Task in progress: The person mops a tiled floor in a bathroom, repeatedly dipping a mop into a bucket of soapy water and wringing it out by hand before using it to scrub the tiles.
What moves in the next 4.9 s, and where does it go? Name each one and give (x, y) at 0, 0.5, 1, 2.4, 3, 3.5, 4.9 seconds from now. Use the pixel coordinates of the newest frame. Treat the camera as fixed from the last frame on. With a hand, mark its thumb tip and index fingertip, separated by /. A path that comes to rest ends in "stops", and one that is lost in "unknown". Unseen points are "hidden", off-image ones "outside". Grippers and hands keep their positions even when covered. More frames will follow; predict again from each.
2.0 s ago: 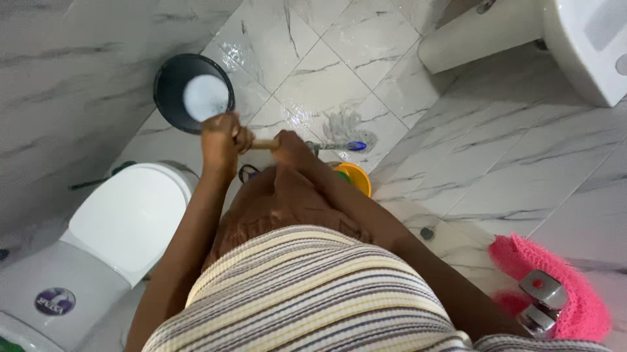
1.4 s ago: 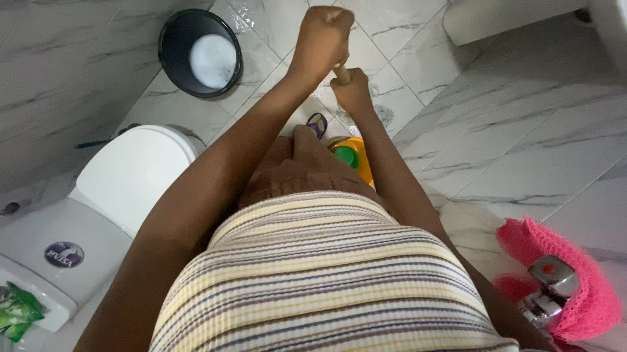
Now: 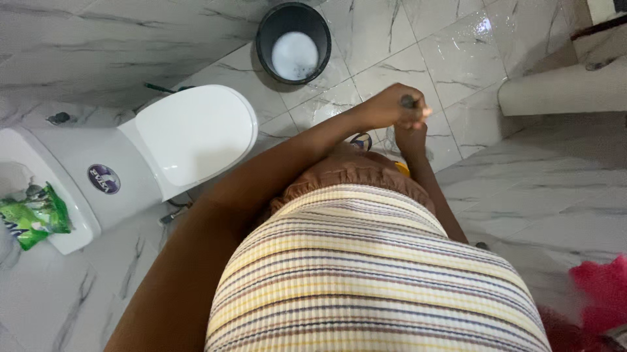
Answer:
string mop with wooden handle and blue cap: (408, 102) (406, 109) (382, 103) (498, 113) (461, 89) (460, 119) (405, 116)
left hand: (431, 110)/(417, 119) (404, 100)/(387, 110) (329, 76)/(327, 90) (493, 162)/(481, 161) (464, 48)/(451, 70) (474, 75)/(469, 69) (361, 86)/(352, 98)
right hand: (397, 117)/(403, 113) (377, 95)/(378, 99) (329, 101)/(333, 99) (457, 126)/(456, 140) (386, 102)/(394, 107) (397, 112)/(400, 114) (353, 115)/(360, 120)

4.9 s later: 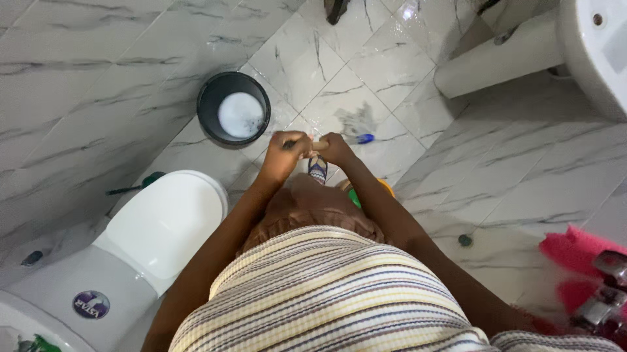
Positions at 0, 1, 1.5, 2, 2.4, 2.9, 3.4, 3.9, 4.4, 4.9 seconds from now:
string mop with wooden handle and blue cap: (360, 140) (360, 122) (376, 39) (347, 36) (357, 38) (380, 13) outside (342, 20) (383, 44) outside
left hand: (308, 142)/(305, 155) (317, 118)/(320, 128) (381, 66)/(379, 77) (347, 49)/(345, 69) (307, 59)/(315, 85) (337, 46)/(337, 58) (350, 18)/(339, 37) (274, 48)/(282, 73) (306, 53)/(308, 77) (364, 10)/(354, 22)
right hand: (313, 151)/(321, 152) (311, 139)/(315, 141) (338, 91)/(350, 90) (310, 105)/(313, 98) (304, 103)/(310, 103) (331, 68)/(335, 67) (296, 63)/(306, 57) (294, 93)/(296, 93) (327, 104)/(326, 102) (314, 48)/(325, 46)

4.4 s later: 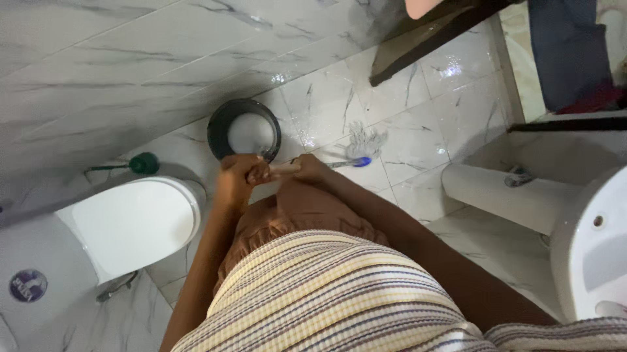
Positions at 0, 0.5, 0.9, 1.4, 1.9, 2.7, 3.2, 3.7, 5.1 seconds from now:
string mop with wooden handle and blue cap: (355, 162) (334, 105) (356, 102) (366, 125) (316, 79) (340, 127) (360, 150) (303, 121) (343, 176)
left hand: (256, 155)/(247, 178) (307, 161)/(296, 164) (302, 137)/(303, 146) (301, 146)/(302, 158) (301, 167)/(297, 168) (234, 141)/(230, 165) (273, 166)/(276, 180) (294, 181)/(288, 192) (289, 169)/(287, 179)
right hand: (293, 178)/(295, 174) (296, 131)/(307, 133) (307, 124)/(319, 125) (316, 141)/(325, 145) (286, 126)/(295, 127) (280, 155)/(286, 153) (298, 175)/(307, 173) (270, 151)/(280, 151) (288, 171)/(292, 172)

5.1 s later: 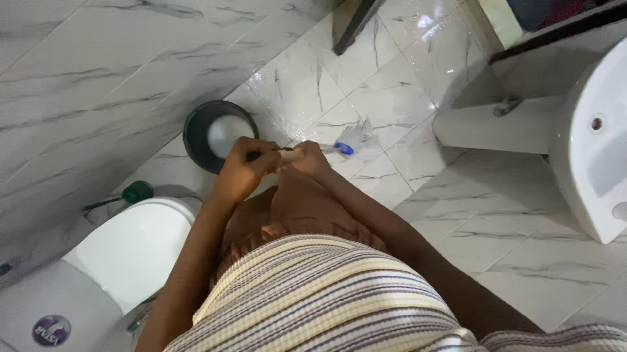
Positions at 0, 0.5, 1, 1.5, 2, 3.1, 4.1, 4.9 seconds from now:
string mop with wooden handle and blue cap: (339, 149) (274, 91) (334, 117) (367, 140) (306, 159) (271, 149) (361, 181) (388, 178)
left hand: (277, 157)/(277, 167) (258, 147)/(251, 155) (248, 127)/(253, 136) (269, 163)/(270, 167) (254, 192)/(250, 207) (208, 198)/(212, 209) (299, 200)/(299, 202) (303, 178)/(300, 191)
right hand: (284, 159)/(289, 159) (243, 120)/(251, 122) (275, 137)/(277, 137) (300, 165)/(303, 159) (269, 173)/(273, 172) (243, 167)/(247, 166) (300, 184)/(306, 185) (318, 172)/(321, 173)

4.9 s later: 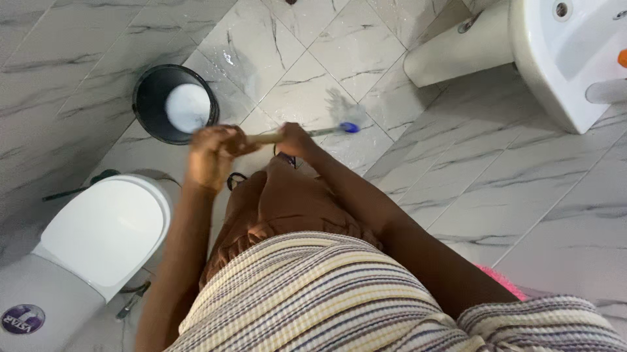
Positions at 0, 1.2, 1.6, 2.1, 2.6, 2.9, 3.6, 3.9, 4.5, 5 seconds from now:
string mop with wooden handle and blue cap: (342, 128) (271, 122) (223, 84) (319, 121) (306, 101) (295, 52) (218, 49) (239, 66) (288, 118) (262, 119)
left hand: (230, 135)/(229, 149) (191, 128)/(190, 153) (199, 138)/(204, 153) (174, 143)/(174, 154) (233, 94)/(240, 110) (256, 93)/(247, 103) (176, 95)/(185, 107) (167, 110)/(178, 127) (194, 127)/(201, 142) (198, 130)/(201, 145)
right hand: (279, 142)/(282, 142) (231, 137)/(241, 140) (205, 128)/(225, 121) (256, 152)/(258, 148) (267, 123)/(275, 123) (270, 92)/(277, 93) (212, 102)/(217, 99) (224, 112)/(232, 110) (249, 138)/(253, 138) (238, 141)/(237, 141)

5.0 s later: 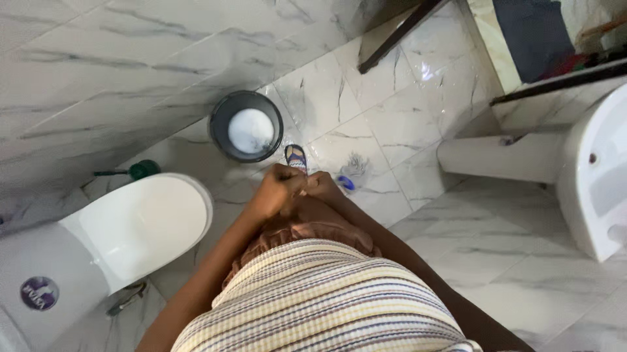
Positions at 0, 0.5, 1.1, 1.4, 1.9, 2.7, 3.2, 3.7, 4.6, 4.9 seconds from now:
string mop with wooden handle and blue cap: (344, 182) (312, 111) (310, 81) (332, 68) (340, 68) (358, 108) (312, 78) (298, 57) (357, 48) (368, 61)
left hand: (305, 180)/(299, 192) (316, 171)/(309, 173) (300, 118)/(297, 132) (314, 114)/(306, 128) (334, 118)/(323, 126) (319, 139)/(319, 148) (304, 146)/(300, 157) (264, 138)/(263, 152) (291, 102)/(291, 112) (304, 107)/(299, 118)
right hand: (303, 188)/(301, 188) (287, 146)/(300, 147) (280, 128)/(289, 122) (293, 120)/(303, 116) (308, 107)/(318, 110) (313, 141)/(324, 140) (283, 123)/(299, 124) (266, 129)/(272, 123) (303, 103)/(310, 103) (308, 112)/(317, 111)

